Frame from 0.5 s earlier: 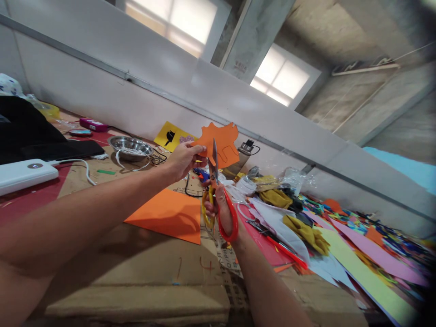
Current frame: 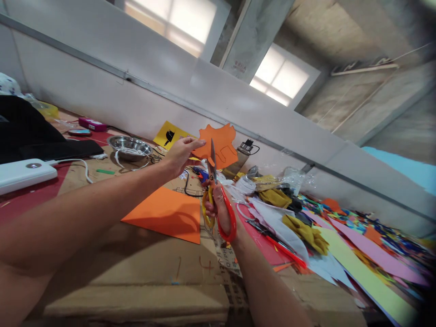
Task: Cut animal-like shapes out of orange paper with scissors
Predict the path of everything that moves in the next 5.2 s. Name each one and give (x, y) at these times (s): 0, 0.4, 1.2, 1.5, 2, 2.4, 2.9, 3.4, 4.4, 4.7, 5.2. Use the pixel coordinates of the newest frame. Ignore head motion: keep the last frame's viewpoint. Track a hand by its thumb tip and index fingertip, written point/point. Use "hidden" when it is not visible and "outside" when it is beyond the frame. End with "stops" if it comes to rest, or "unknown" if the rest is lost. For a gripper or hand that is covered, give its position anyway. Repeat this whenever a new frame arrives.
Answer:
left hand: (206, 144)/(203, 145) (206, 145)/(202, 145) (205, 149)/(203, 145) (207, 147)/(206, 144) (204, 144)/(201, 141) (207, 143)/(206, 142) (208, 143)/(207, 142) (207, 146)/(207, 142) (207, 141)/(207, 138) stops

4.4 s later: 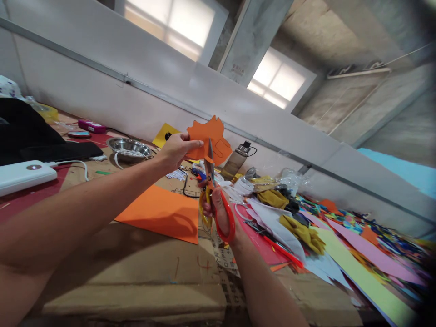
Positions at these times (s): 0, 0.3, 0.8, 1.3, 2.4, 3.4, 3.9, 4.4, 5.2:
right hand: (216, 186)/(201, 189) (215, 186)/(200, 190) (215, 185)/(201, 189) (216, 183)/(203, 187) (220, 182)/(204, 187) (220, 182)/(206, 187) (222, 182)/(206, 186) stops

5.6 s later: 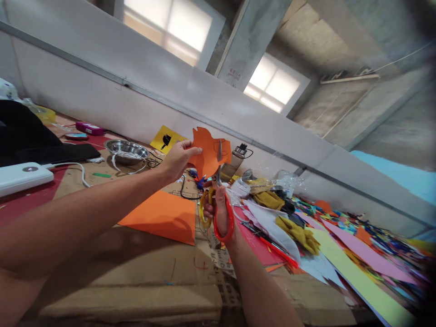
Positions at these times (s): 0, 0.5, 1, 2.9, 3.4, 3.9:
orange paper animal cutout: (210, 152) (206, 155) (208, 159) (204, 168) stops
scissors with red and yellow handles: (217, 188) (215, 189) (217, 188) (209, 195) stops
left hand: (204, 150)/(203, 149) (204, 145)/(204, 144) (201, 153)/(200, 149) (202, 161)/(205, 160) stops
right hand: (221, 185)/(204, 189) (218, 185)/(204, 190) (206, 190)/(205, 187) (200, 195)/(205, 203) unknown

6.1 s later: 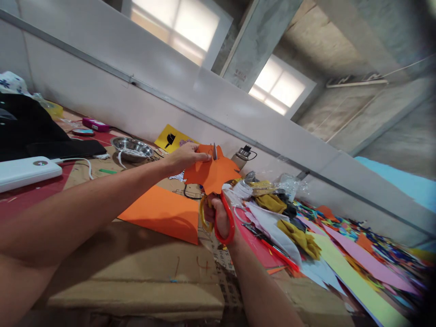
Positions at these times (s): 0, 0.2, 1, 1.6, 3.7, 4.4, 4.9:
orange paper animal cutout: (213, 170) (213, 170) (215, 171) (217, 172) (199, 175) (202, 176) (185, 174)
left hand: (212, 159)/(212, 159) (211, 158)/(212, 159) (212, 156)/(209, 162) (213, 158)/(211, 164) (207, 160)/(210, 164) (212, 161)/(207, 164) (191, 160)/(188, 163)

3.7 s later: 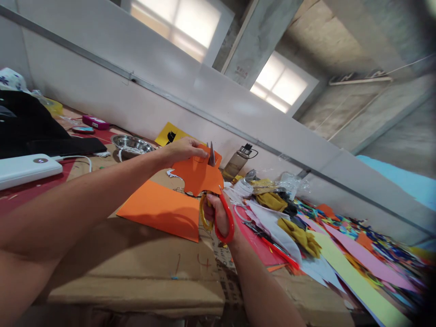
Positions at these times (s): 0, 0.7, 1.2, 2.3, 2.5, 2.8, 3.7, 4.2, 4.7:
orange paper animal cutout: (200, 173) (203, 174) (186, 172) (176, 183) (176, 187) (183, 186) (186, 169) (189, 164) (186, 166)
scissors with red and yellow handles: hidden (215, 193) hidden (202, 239) stops
left hand: (208, 157)/(211, 162) (213, 158)/(208, 161) (192, 158)/(188, 161) (181, 170)/(176, 170) (184, 176)/(180, 175) (188, 195)/(183, 191) (177, 158)/(182, 163) (185, 171)/(185, 175) (188, 175)/(184, 177)

